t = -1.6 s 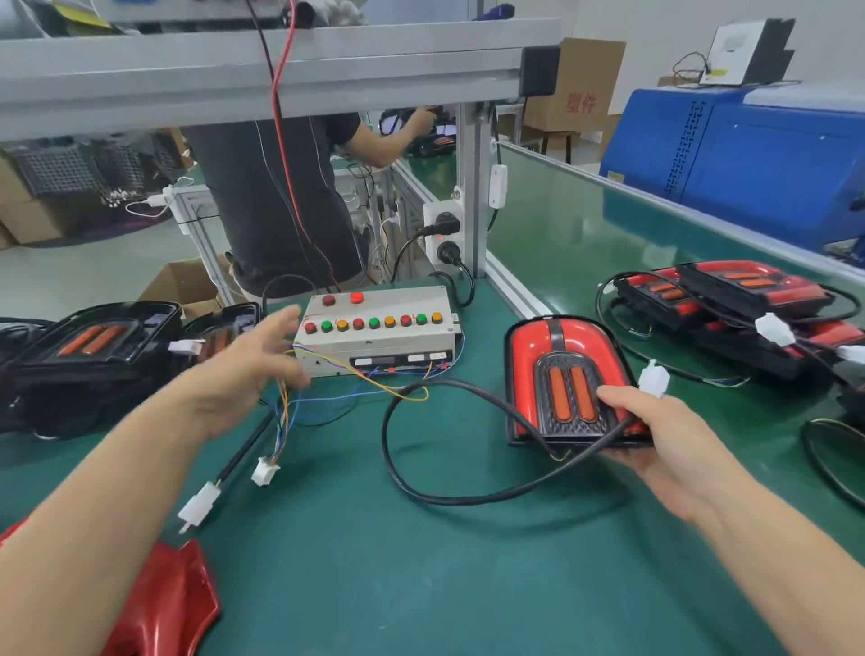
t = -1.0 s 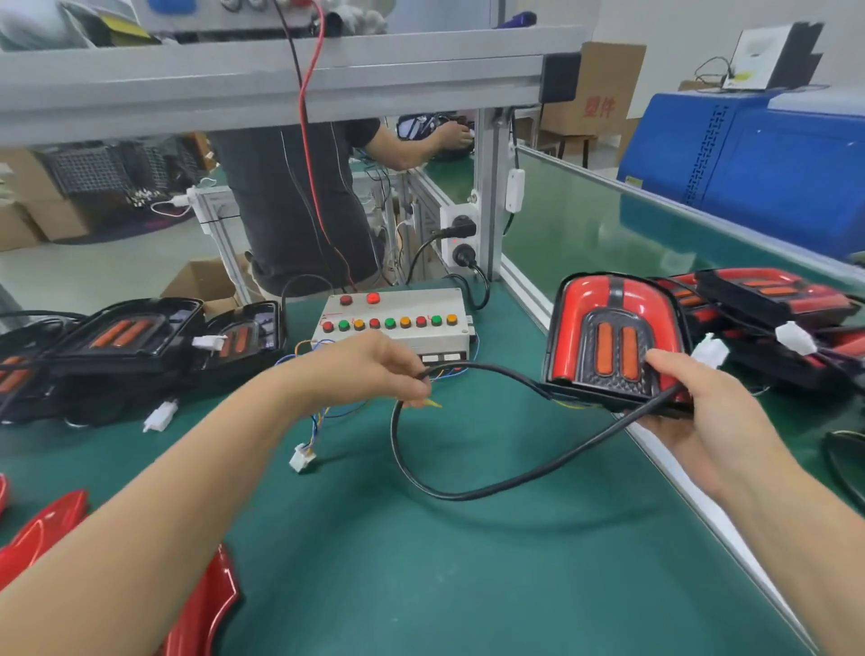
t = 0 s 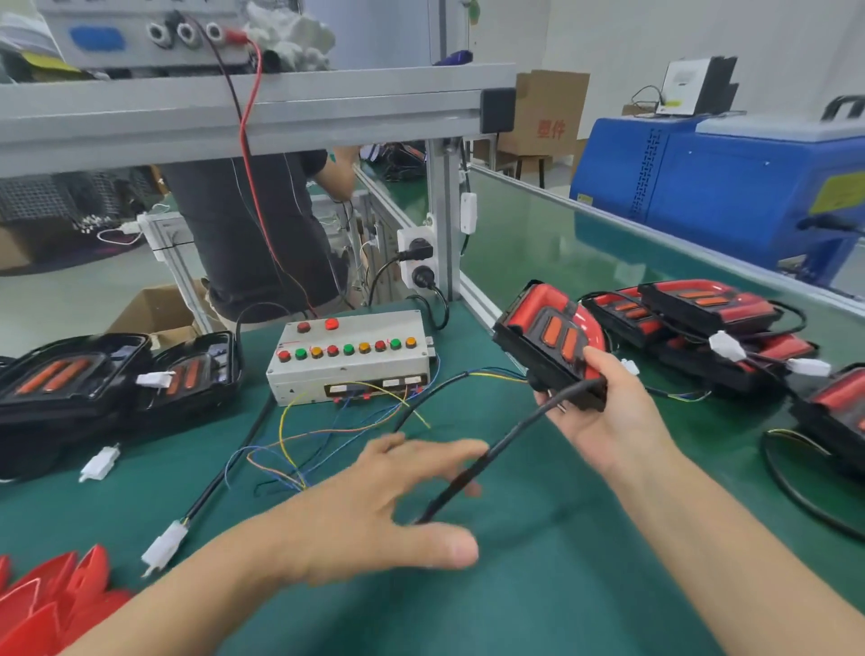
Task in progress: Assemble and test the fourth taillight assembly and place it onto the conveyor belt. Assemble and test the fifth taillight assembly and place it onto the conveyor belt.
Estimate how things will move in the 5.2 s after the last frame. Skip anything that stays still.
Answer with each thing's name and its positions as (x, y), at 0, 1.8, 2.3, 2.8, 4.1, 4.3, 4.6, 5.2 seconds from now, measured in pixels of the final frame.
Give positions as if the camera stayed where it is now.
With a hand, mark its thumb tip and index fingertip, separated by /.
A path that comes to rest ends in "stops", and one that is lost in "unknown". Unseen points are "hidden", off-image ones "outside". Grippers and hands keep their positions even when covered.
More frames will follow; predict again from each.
red and black taillight assembly: (551, 338) (806, 297) (831, 338) (835, 348) hidden hidden hidden hidden
colored test wires with white connector: (291, 453) (291, 453) (291, 453) (291, 453) (291, 453) (237, 453) (277, 461) (285, 445)
right hand: (571, 348)/(568, 347) (834, 319)/(832, 316) (859, 328)/(863, 348) outside (395, 362)/(404, 336) (307, 538)/(339, 507) (394, 469)/(365, 452) (380, 452)/(366, 433)

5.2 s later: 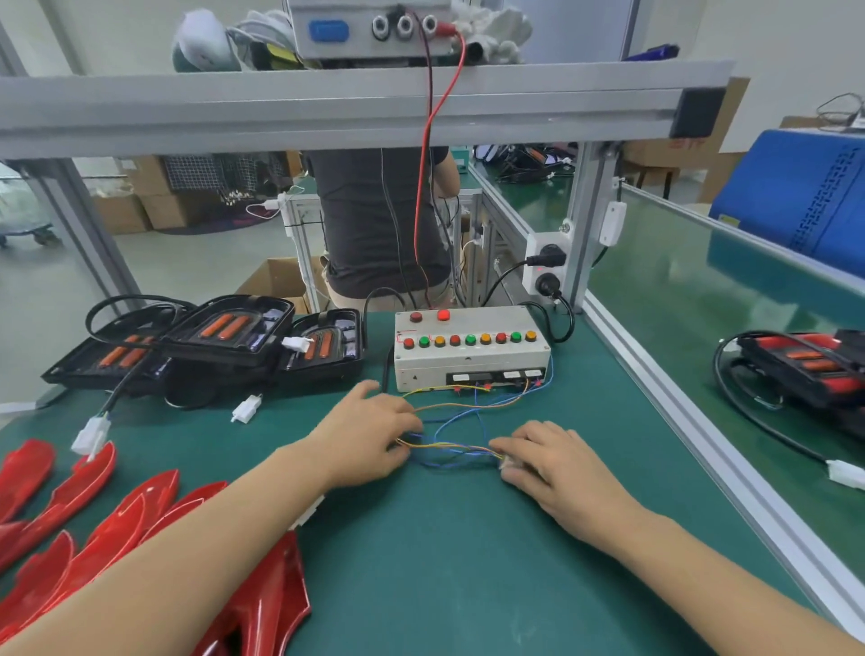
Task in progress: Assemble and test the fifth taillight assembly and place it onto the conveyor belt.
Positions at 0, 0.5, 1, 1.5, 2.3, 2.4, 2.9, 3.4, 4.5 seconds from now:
black taillight housing with cable: (227, 327) (227, 327) (227, 327) (241, 322) (410, 338) (448, 347) (526, 448) (566, 453) (500, 444)
colored test wires with white connector: (453, 440) (435, 444) (429, 471) stops
left hand: (414, 442)/(429, 419) (354, 439)/(390, 384) (278, 404)/(285, 398) (225, 368)/(240, 319) (377, 393)/(404, 360) (383, 417)/(428, 372) (296, 421)/(344, 381) (312, 430)/(376, 415) (256, 491)/(292, 473)
right hand: (497, 459)/(481, 436) (491, 462)/(476, 423) (476, 501)/(456, 452) (405, 489)/(383, 452) (428, 342)/(398, 317) (467, 348)/(436, 329) (538, 423)/(514, 425) (576, 432)/(556, 446) (442, 478)/(449, 413)

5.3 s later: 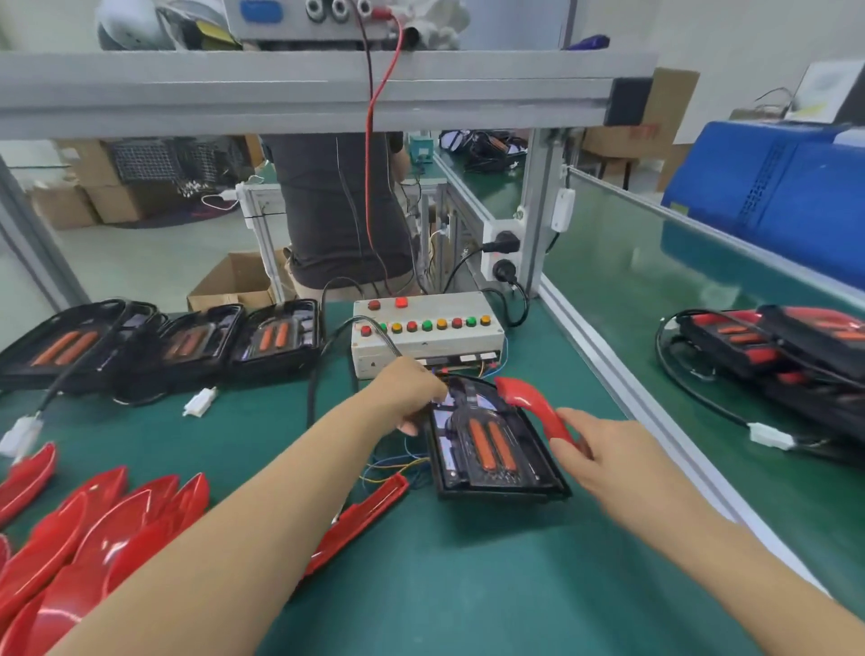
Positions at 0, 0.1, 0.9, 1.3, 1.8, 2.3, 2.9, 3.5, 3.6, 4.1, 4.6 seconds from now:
black taillight housing with cable: (492, 440) (492, 441) (473, 449) (483, 446) (480, 446) (492, 440) stops
curved red lens cover: (535, 404) (525, 404) (505, 402) (513, 402) (506, 404) (506, 410) stops
curved red lens cover: hidden hidden hidden hidden hidden hidden hidden hidden hidden (87, 509) (51, 574)
left hand: (437, 394)/(435, 397) (426, 400)/(433, 394) (476, 364)/(464, 376) (480, 361)/(471, 369) (458, 353)/(450, 372) (52, 416)/(63, 398) (31, 496)/(33, 477) (145, 502)/(90, 502) (134, 524)/(101, 496) (110, 491)/(128, 461) (107, 502)/(139, 474)
right hand: (554, 435)/(559, 447) (540, 438)/(541, 442) (507, 453)/(508, 391) (513, 461)/(505, 464) (508, 455)/(506, 466) (518, 450)/(512, 452) (512, 452)/(509, 452) (519, 450)/(507, 453) (516, 447)/(505, 453) stops

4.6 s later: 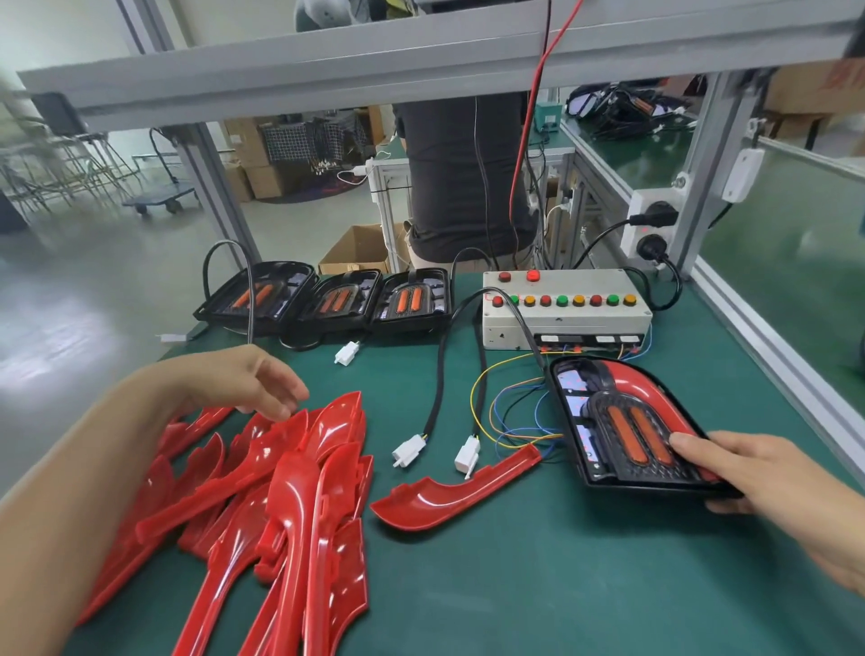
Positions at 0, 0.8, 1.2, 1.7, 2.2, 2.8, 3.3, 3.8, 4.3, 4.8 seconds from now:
black taillight housing with cable: (632, 426) (614, 428) (614, 428) (617, 427) (662, 412) (648, 392) (676, 390) (671, 400) (671, 399) (663, 412)
curved red lens cover: (654, 398) hidden hidden hidden (668, 387) (659, 363) (691, 357) (686, 369) (684, 366) (679, 375)
curved red lens cover: (250, 471) (445, 336) (589, 345) (645, 393) (592, 398) (579, 390) (600, 388) (592, 396) (588, 393) (582, 404)
left hand: (287, 423)/(306, 405) (429, 272)/(445, 249) (559, 298)/(566, 279) (578, 366)/(583, 371) (573, 325)/(605, 347) (589, 339)/(560, 312) (599, 330)/(587, 320) (576, 337)/(584, 337) (564, 325)/(579, 333) (544, 336)/(567, 346)
right hand: (666, 435)/(652, 445) (600, 409)/(577, 363) (589, 408)/(579, 344) (636, 431)/(632, 382) (597, 455)/(599, 410) (640, 440)/(645, 465) (635, 466)/(609, 438) (633, 480)/(604, 451) (634, 482)/(606, 455) (634, 494)/(601, 467)

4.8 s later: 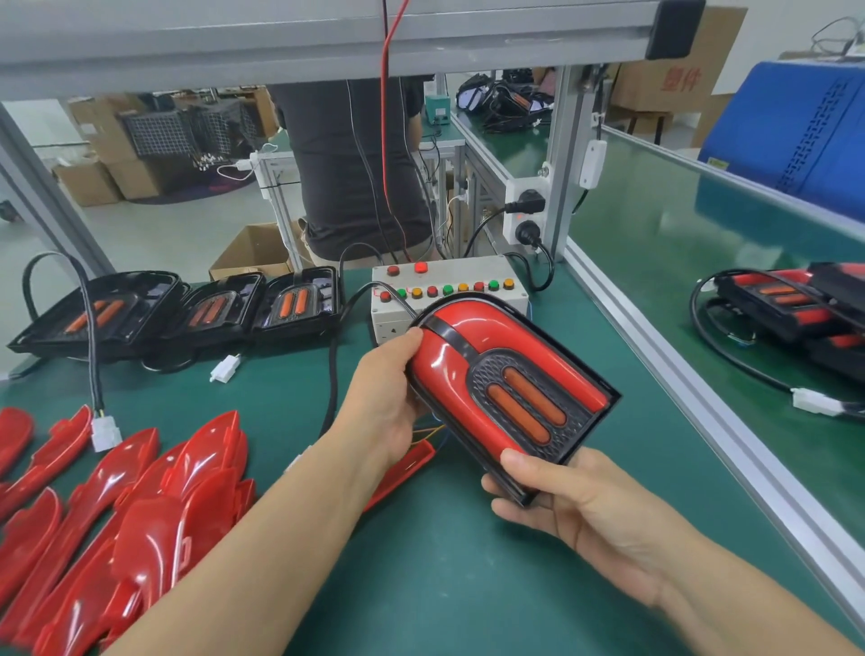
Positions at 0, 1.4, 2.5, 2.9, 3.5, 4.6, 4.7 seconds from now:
black taillight housing with cable: (514, 392) (535, 365) hidden hidden (673, 279) (589, 382) (589, 382)
curved red lens cover: (541, 352) (568, 329) hidden hidden (624, 249) (607, 348) (607, 348)
curved red lens cover: (456, 392) (482, 385) hidden hidden (737, 270) (549, 364) (549, 364)
left hand: (423, 328)/(447, 335) (473, 315)/(475, 290) (372, 398)/(338, 392) (334, 435)/(308, 445) (335, 414)/(326, 408) (496, 374)/(507, 353) (500, 369)/(509, 346)
right hand: (503, 472)/(480, 450) (577, 399)/(564, 368) unknown

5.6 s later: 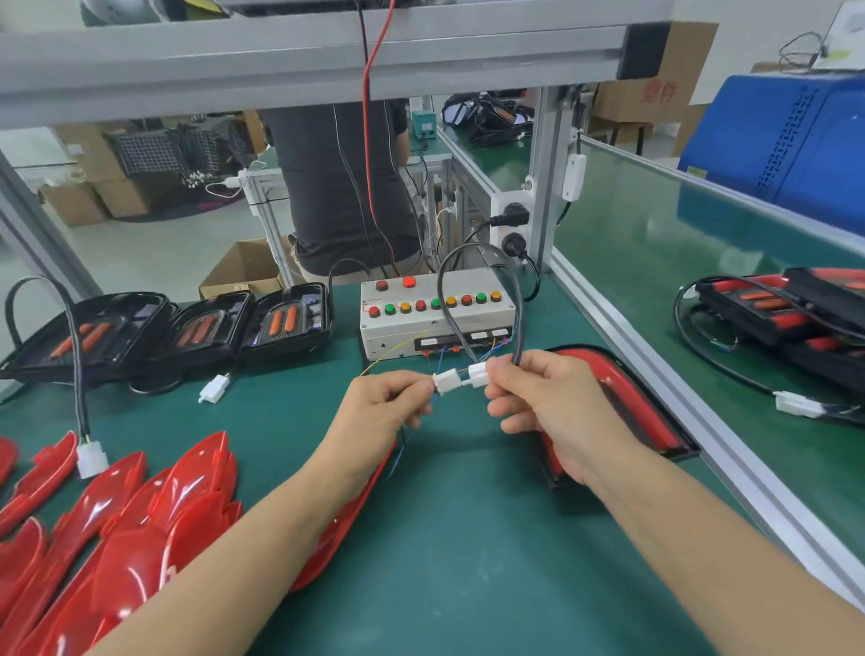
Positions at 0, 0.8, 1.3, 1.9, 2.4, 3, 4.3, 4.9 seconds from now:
black taillight housing with cable: (615, 406) (615, 406) (597, 407) (557, 380) (571, 365) (553, 381) (556, 381) (561, 379)
colored test wires with white connector: (403, 406) (397, 411) (361, 381) (347, 384) (366, 398) (353, 386) stops
curved red lens cover: (632, 392) (632, 392) (627, 384) (596, 344) (611, 339) (590, 362) (595, 362) (601, 360)
curved red lens cover: (551, 453) (549, 423) (548, 409) (506, 386) (520, 368) (508, 381) (511, 379) (516, 378)
left hand: (428, 383)/(441, 398) (444, 386)/(455, 376) (457, 427)/(470, 425) (433, 424)/(490, 416) (464, 412)/(484, 412) (386, 347)/(415, 329) (410, 340)/(408, 274) (472, 350)/(473, 288)
right hand: (486, 360)/(487, 375) (455, 373)/(457, 384) (610, 404)/(599, 418) (589, 384)/(560, 369) (597, 367)/(568, 357) (598, 370)/(552, 385) (606, 378)/(566, 379) (610, 375)/(570, 384)

